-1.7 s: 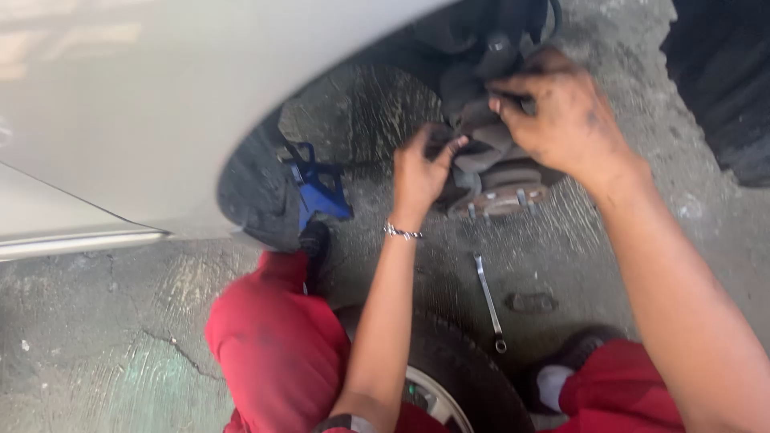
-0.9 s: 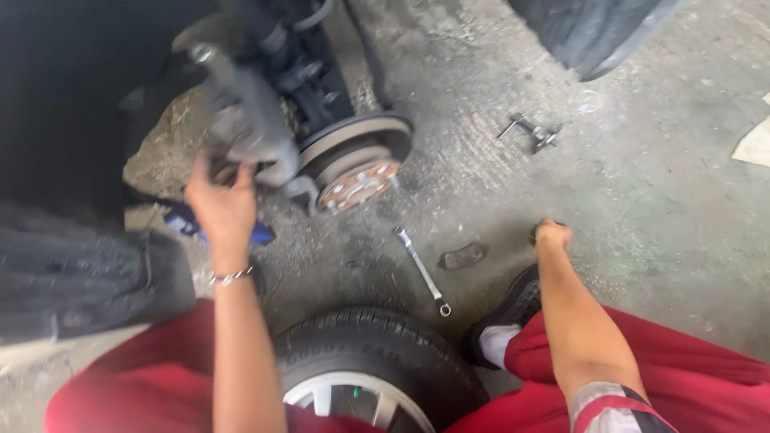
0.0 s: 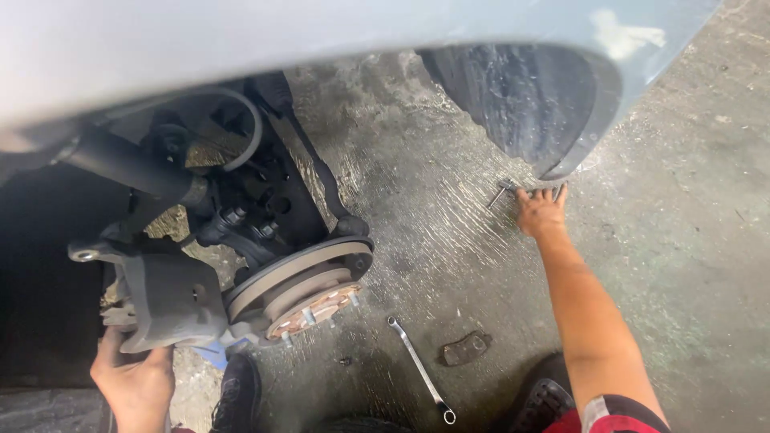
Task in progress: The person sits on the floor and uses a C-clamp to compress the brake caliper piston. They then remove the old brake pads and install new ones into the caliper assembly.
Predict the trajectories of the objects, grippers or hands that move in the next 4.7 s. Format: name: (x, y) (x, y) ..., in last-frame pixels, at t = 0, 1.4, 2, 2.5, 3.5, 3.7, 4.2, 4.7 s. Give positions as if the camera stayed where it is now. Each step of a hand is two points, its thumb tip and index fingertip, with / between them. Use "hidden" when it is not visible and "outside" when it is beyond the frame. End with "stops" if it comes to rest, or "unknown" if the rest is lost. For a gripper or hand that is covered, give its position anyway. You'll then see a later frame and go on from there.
grey brake caliper: (162, 295) (180, 247) (174, 249) (172, 248) (174, 268) (174, 262) (172, 249) (160, 239)
T-handle piston compressor clamp: (510, 190) (530, 233) (525, 234) (457, 256) (132, 322) (128, 314) (162, 314) (188, 290)
dark worn brake pad: hidden (147, 302) (147, 305) (151, 299) (156, 301) (158, 301) (173, 290) (172, 294)
left hand: (169, 328)/(152, 320) (186, 287)/(165, 283) (181, 289)/(161, 280) (178, 284)/(161, 282) (170, 293)/(164, 283) (171, 296)/(164, 284) (187, 285)/(180, 276) (179, 295)/(174, 284)
right hand: (527, 211)/(522, 190) (505, 259)/(537, 206) (502, 253)/(519, 217) (431, 268)/(457, 240) (135, 383)/(12, 311) (136, 369)/(25, 306) (158, 334)/(98, 296) (194, 331)/(148, 274)

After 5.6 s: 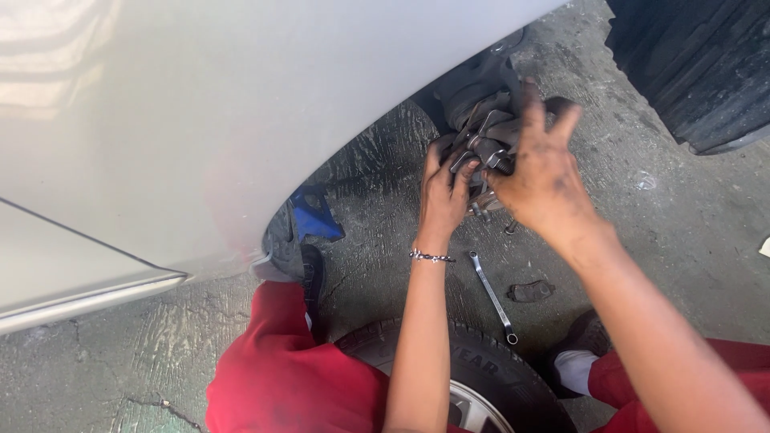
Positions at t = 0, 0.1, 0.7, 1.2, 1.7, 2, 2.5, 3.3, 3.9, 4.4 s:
grey brake caliper: (479, 96) (479, 96) (501, 98) (504, 113) (503, 123) (499, 122) (495, 133) (499, 130) stops
T-handle piston compressor clamp: (493, 156) (493, 156) (503, 159) (499, 166) (500, 172) (498, 174) (491, 176) (496, 170) (488, 167) (494, 167)
left hand: (477, 162)/(468, 144) (475, 161)/(467, 144) (452, 152)/(468, 135) (476, 163)/(476, 153) (478, 169)/(477, 160) (456, 162)/(465, 178) (461, 156)/(476, 174) (471, 148)/(487, 174) (470, 146)/(479, 156) (470, 148)/(479, 155)
right hand: (495, 182)/(539, 77) (490, 176)/(557, 95) (527, 165)/(521, 168) (506, 181)/(513, 173) (509, 185)/(512, 177) (502, 191)/(513, 173) (522, 221)/(516, 203) (546, 168)/(565, 120) (493, 237)/(483, 213) (569, 202)/(549, 149)

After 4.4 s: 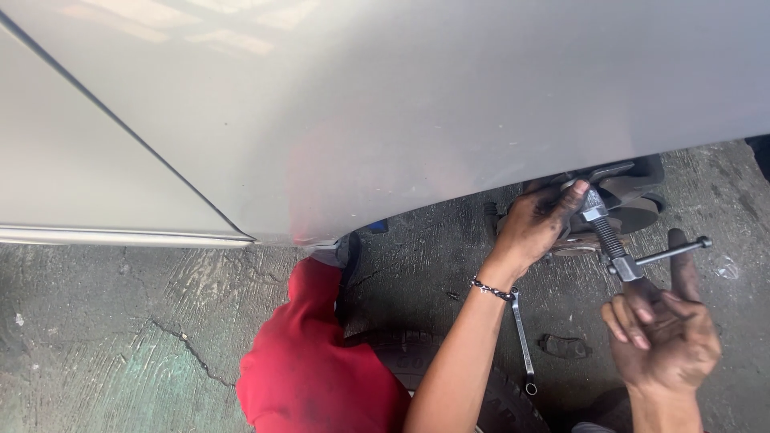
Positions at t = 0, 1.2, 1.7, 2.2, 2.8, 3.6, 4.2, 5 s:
grey brake caliper: (617, 178) (607, 174) (607, 175) (617, 188) (617, 193) (623, 192) (613, 188) (611, 161)
left hand: (583, 195)/(576, 198) (573, 192)/(567, 195) (572, 197)/(563, 195) (584, 195)/(572, 197) (568, 196)/(570, 194) (569, 203)/(569, 196) (573, 192)/(547, 189) (557, 215)/(550, 208)
right hand: (685, 293)/(676, 227) (678, 302)/(670, 237) (672, 265)/(644, 255) (598, 241)/(577, 248) (604, 247)/(594, 254) (610, 249)/(615, 243) (595, 257)/(613, 239) (602, 252)/(624, 232)

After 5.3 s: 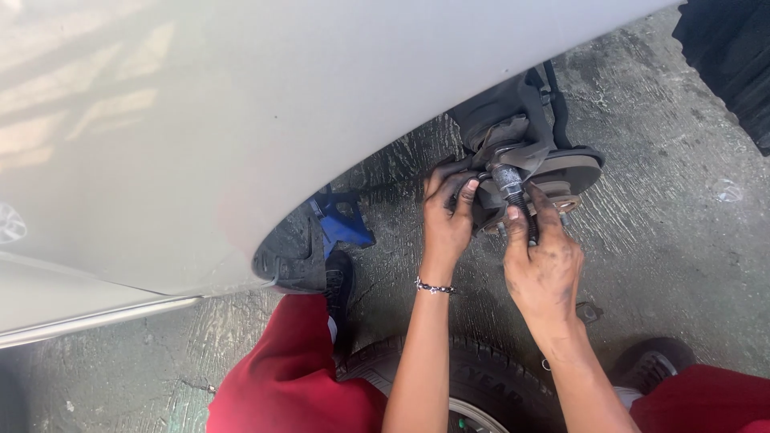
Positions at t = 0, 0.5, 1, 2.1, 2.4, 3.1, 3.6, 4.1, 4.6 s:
T-handle piston compressor clamp: (513, 190) (514, 192) (507, 187) (513, 185) (512, 186) (512, 183) (512, 187) (511, 188) (440, 239)
dark worn brake pad: hidden hidden hidden hidden hidden hidden hidden (462, 171) (397, 227)
left hand: (476, 183)/(474, 176) (476, 181)/(475, 174) (470, 178)/(465, 172) (472, 175)/(468, 168) (472, 175)/(467, 167) (471, 173)/(467, 165) (473, 176)/(469, 168) (476, 171)/(473, 159) (406, 221)/(408, 213)
right hand: (514, 210)/(532, 186) (511, 215)/(528, 189) (509, 229)/(528, 216) (565, 218)/(532, 218) (557, 214)/(530, 262) (551, 224)/(555, 244) (527, 233)/(544, 219) (518, 223)/(513, 226) (452, 259)/(445, 266)

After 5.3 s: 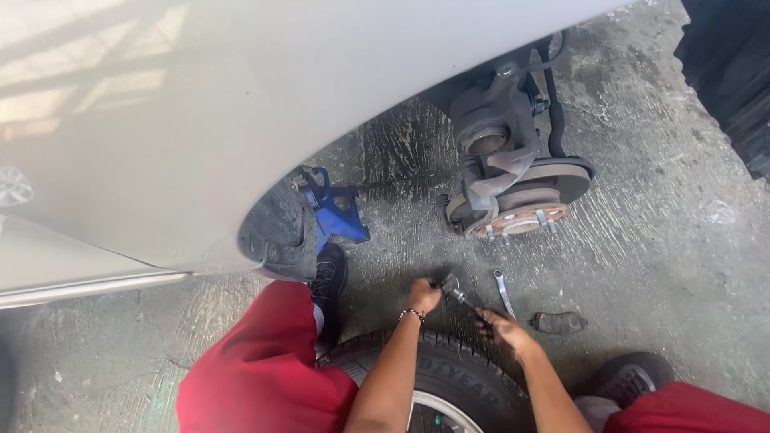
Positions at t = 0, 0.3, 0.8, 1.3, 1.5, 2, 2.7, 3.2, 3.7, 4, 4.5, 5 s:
grey brake caliper: (497, 130) (497, 130) (497, 130) (497, 130) (497, 130) (524, 130) (534, 133) (534, 129) (536, 129) (532, 126) stops
T-handle piston compressor clamp: (463, 300) (462, 308) (474, 295) (477, 293) (479, 292) (480, 291) (483, 293) stops
left hand: (439, 287)/(434, 286) (431, 229)/(428, 242) (468, 156)/(457, 119) (473, 151)/(465, 110) (474, 149)/(464, 110) (483, 143)/(474, 115) (497, 146)/(469, 114) (497, 133)/(493, 101) (502, 132)/(498, 99) (514, 145)/(496, 77) (508, 129)/(505, 72) (510, 125)/(509, 73)
right hand: (482, 310)/(473, 311) (481, 321)/(473, 320) (488, 309)/(490, 301) (490, 307)/(496, 300) (491, 307)/(495, 299) (494, 307)/(499, 296) stops

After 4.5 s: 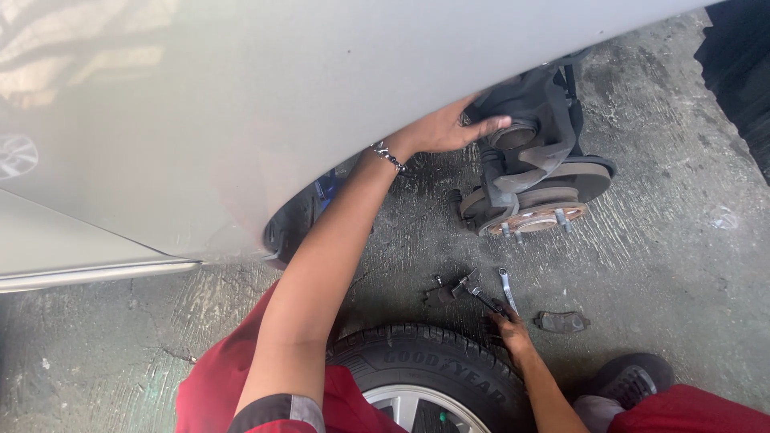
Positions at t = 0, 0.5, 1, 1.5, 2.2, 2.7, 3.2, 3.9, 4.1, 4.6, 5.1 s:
grey brake caliper: (529, 125) (526, 124) (534, 125) (534, 131) (532, 124) (522, 126) (518, 121) (524, 104) (527, 93) (509, 88) (504, 88)
T-handle piston compressor clamp: (478, 295) (477, 294) (476, 294) (476, 293) (476, 290) (476, 291) (475, 290) (474, 279) (476, 275) (479, 272) (483, 274)
left hand: (501, 133)/(499, 76) (503, 129)/(503, 77) (529, 132)/(512, 61) (527, 135)/(511, 73) (506, 119)/(516, 80) (498, 170)/(458, 112) (487, 145)/(467, 102) (500, 128)/(483, 70) (497, 111)/(490, 66) (497, 88)/(483, 49) (494, 86)/(480, 52)
right hand: (492, 313)/(495, 302) (491, 312)/(493, 300) (490, 312)/(492, 300) (491, 311)/(494, 300) (492, 309)/(494, 299) (492, 310)/(494, 300) (490, 309)/(491, 297) (489, 301)/(491, 290) (491, 296)/(493, 286) (491, 289)/(492, 282) (495, 290)/(496, 282)

